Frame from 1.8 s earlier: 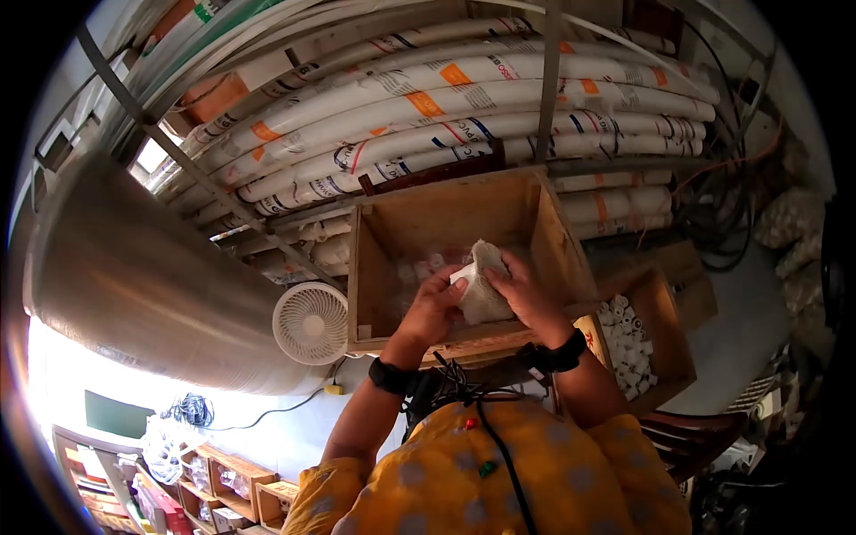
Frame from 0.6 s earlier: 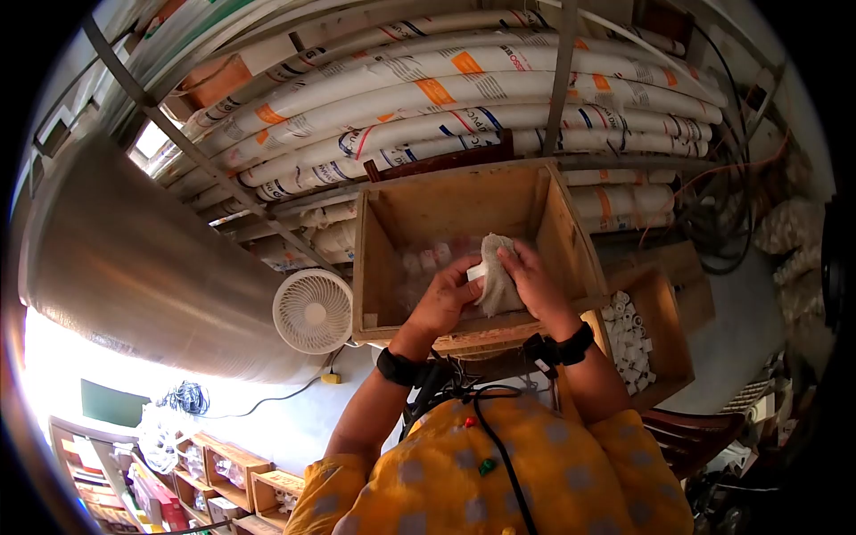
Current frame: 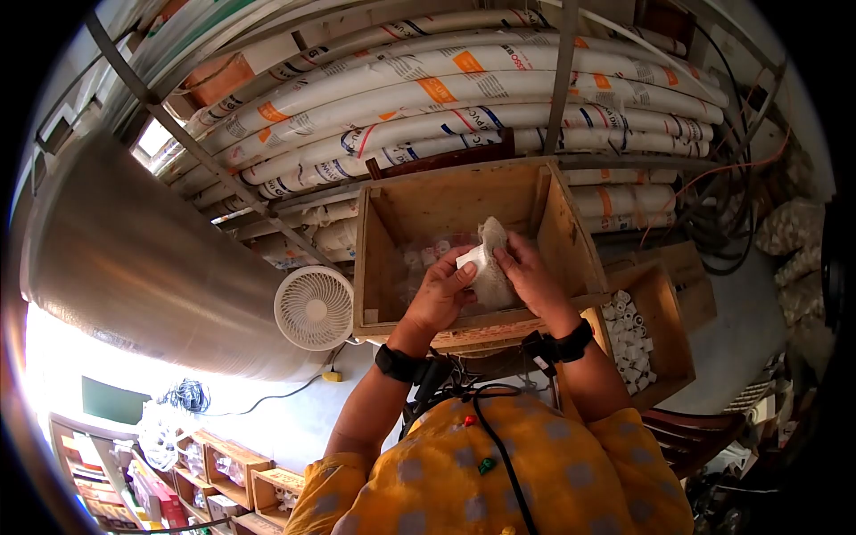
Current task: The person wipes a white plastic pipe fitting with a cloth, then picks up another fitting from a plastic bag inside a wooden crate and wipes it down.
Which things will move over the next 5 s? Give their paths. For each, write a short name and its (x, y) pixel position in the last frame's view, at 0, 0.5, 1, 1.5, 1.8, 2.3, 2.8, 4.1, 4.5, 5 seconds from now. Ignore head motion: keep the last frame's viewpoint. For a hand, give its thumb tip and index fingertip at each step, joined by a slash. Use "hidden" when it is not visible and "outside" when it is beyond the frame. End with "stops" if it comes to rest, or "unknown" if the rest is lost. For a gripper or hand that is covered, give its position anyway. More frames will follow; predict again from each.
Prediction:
white plastic pipe fitting: (471, 261) (468, 259) (448, 245) (452, 249) (490, 280) (483, 272) (514, 271) (483, 263) (481, 265) (484, 257)
off-white cloth rag: (492, 267) (489, 276) (496, 264) (514, 240) (510, 232) (499, 239) (501, 243) (513, 255) stops
left hand: (471, 263)/(478, 249) (466, 258)/(475, 246) (439, 250)/(451, 239) (441, 254)/(455, 239) (487, 283)/(495, 263) (480, 273)/(486, 258) (503, 269)/(518, 247) (490, 274)/(480, 251) (488, 277)/(482, 254) (482, 264)/(476, 252)
right hand: (493, 252)/(491, 238) (486, 264)/(484, 256) (504, 254)/(493, 240) (535, 258)/(517, 222) (521, 266)/(508, 241) (505, 263)/(490, 241) (509, 256)/(497, 248) (500, 249)/(490, 239) (492, 265)/(485, 242) (497, 254)/(490, 240)

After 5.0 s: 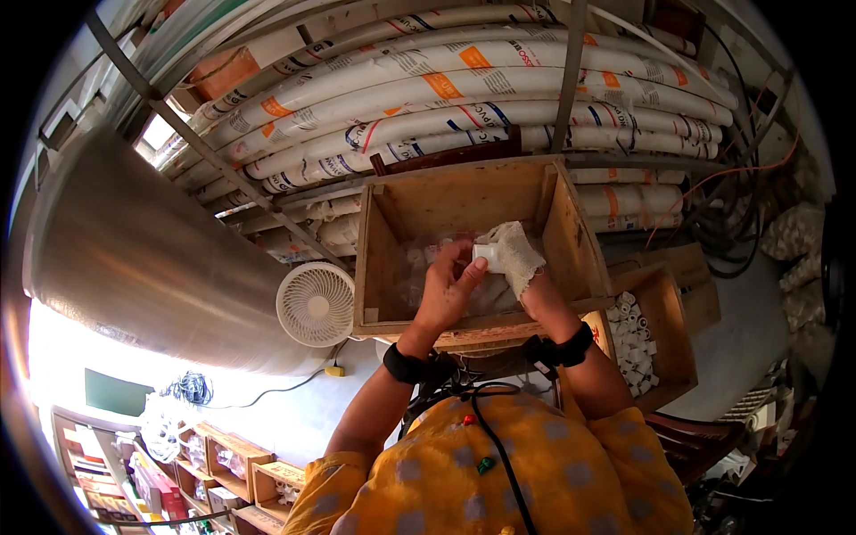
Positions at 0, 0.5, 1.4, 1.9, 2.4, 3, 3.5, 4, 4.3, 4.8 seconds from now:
left hand: (485, 266)/(479, 253) (490, 275)/(479, 249) (491, 287)/(485, 254) (486, 285)/(483, 251) (495, 287)/(488, 257) (496, 286)/(483, 253) (490, 285)/(484, 254) (490, 286)/(490, 256) (497, 288)/(491, 255) (497, 285)/(488, 262)
right hand: (500, 255)/(494, 241) (505, 244)/(494, 242) (496, 262)/(489, 242) (504, 247)/(490, 242) (503, 253)/(492, 243) (506, 256)/(494, 243) (500, 256)/(490, 242) (518, 239)/(499, 240) (506, 251)/(494, 241) (514, 247)/(501, 238)

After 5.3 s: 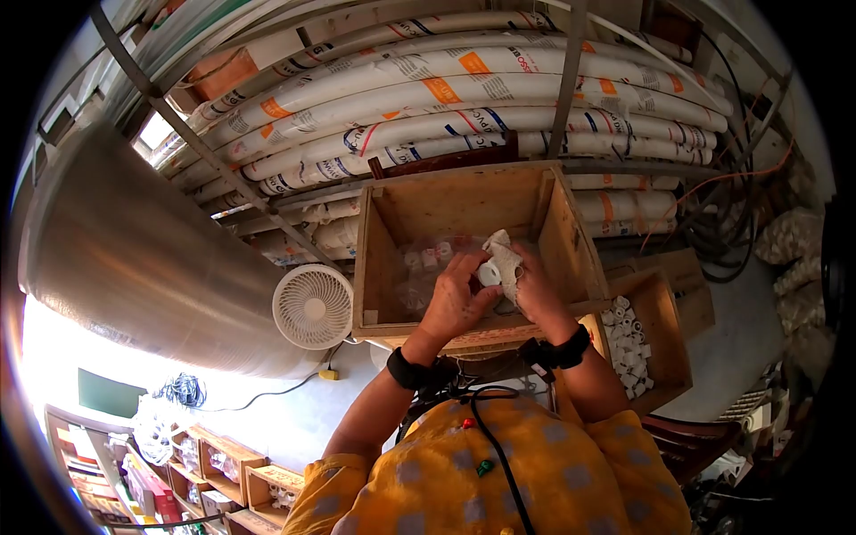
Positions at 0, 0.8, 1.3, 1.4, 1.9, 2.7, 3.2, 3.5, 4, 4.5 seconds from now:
right hand: (502, 264)/(494, 247) (502, 256)/(489, 248) (507, 252)/(492, 246) (498, 256)/(489, 250) (516, 249)/(501, 243) (512, 253)/(499, 248) (505, 251)/(490, 250) (513, 249)/(497, 247) (499, 252)/(491, 252) (517, 241)/(499, 246)

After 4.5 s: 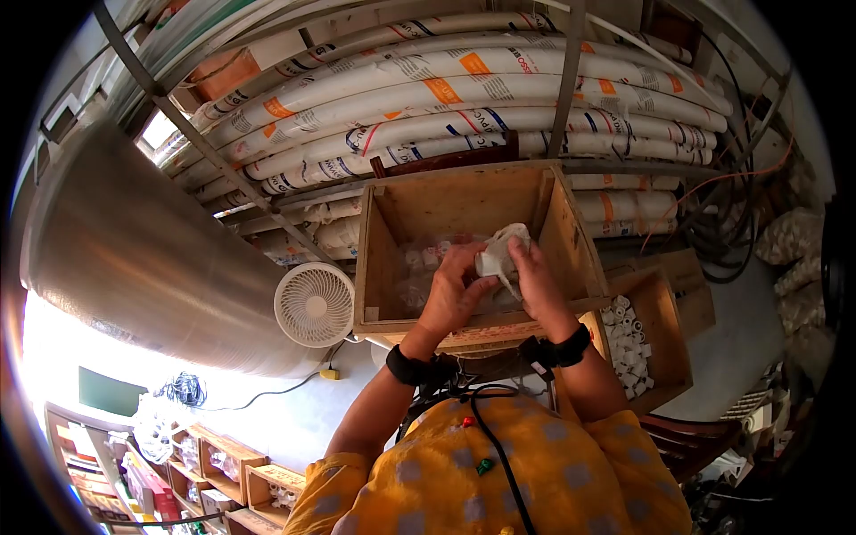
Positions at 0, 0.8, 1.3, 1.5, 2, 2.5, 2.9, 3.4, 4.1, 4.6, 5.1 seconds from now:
left hand: (488, 285)/(483, 251) (489, 285)/(480, 255) (487, 285)/(483, 254) (494, 286)/(485, 257) (485, 286)/(483, 251) (491, 286)/(485, 256) (493, 287)/(485, 257) (479, 264)/(481, 251) (476, 262)/(481, 251) (473, 259)/(482, 253) (468, 258)/(478, 251)
right hand: (516, 238)/(499, 243) (506, 248)/(502, 257) (498, 250)/(493, 247) (501, 250)/(494, 249) (495, 250)/(489, 249) (511, 242)/(498, 249) (499, 251)/(492, 248) (509, 250)/(495, 250) (506, 247)/(496, 242) (501, 255)/(495, 240) (502, 253)/(495, 240)

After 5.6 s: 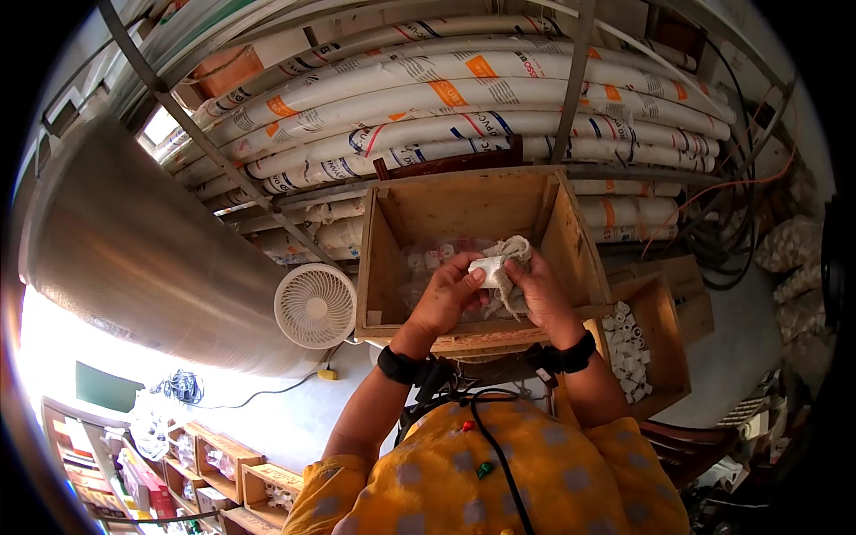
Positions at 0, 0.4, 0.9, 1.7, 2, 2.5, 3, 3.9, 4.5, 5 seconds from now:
off-white cloth rag: (507, 265) (509, 261) (513, 260) (508, 263) (499, 264) (501, 270) (490, 264) (492, 283) (499, 281) (510, 272)
left hand: (480, 269)/(487, 263) (475, 265)/(482, 258) (487, 273)/(494, 266) (481, 274)/(482, 263) (484, 275)/(484, 259) (489, 283)/(489, 263) (488, 280)/(487, 259) (495, 296)/(497, 273) (496, 284)/(494, 269) (481, 260)/(492, 269)
right hand: (509, 261)/(501, 247) (504, 260)/(499, 248) (510, 253)/(502, 248) (511, 253)/(501, 249) (516, 265)/(502, 260) (499, 262)/(498, 257) (501, 263)/(496, 261) (498, 266)/(494, 269) (500, 265)/(494, 264) (517, 252)/(511, 248)

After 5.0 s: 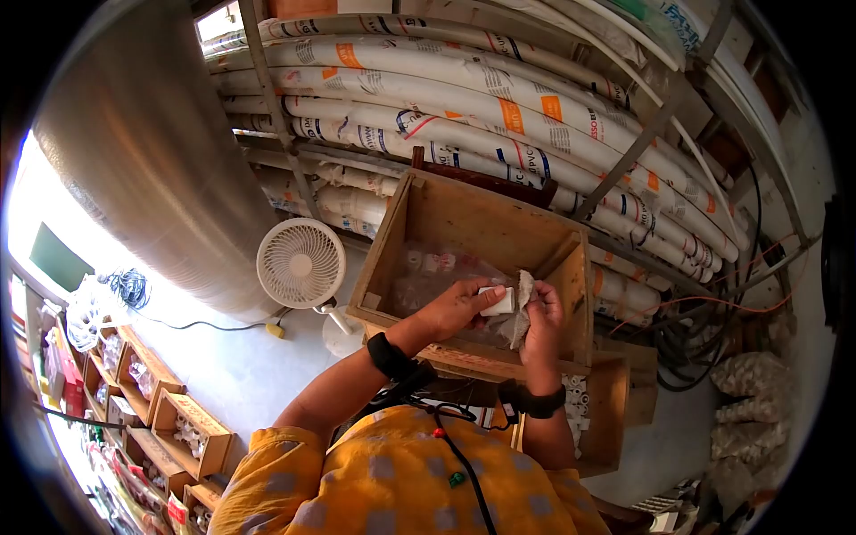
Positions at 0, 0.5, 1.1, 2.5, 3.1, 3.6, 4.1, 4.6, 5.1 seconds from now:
off-white cloth rag: (519, 308) (510, 315) (508, 315) (506, 317) (506, 316) (517, 298) (506, 296) (524, 295) (495, 308)
left hand: (503, 288)/(504, 298) (503, 293)/(503, 312) (502, 295)/(503, 287) (496, 282)/(500, 304) (503, 293)/(502, 301) (499, 297)/(499, 293) (496, 294)/(503, 296) (499, 307)/(504, 297) (488, 304)/(501, 287)
right hand: (534, 292)/(528, 286) (518, 296)/(509, 298) (512, 297)/(509, 293) (506, 301)/(509, 293) (513, 293)/(509, 294) (524, 294)/(519, 287) (507, 293)/(505, 283) (541, 291)/(522, 285) (498, 301)/(508, 279)

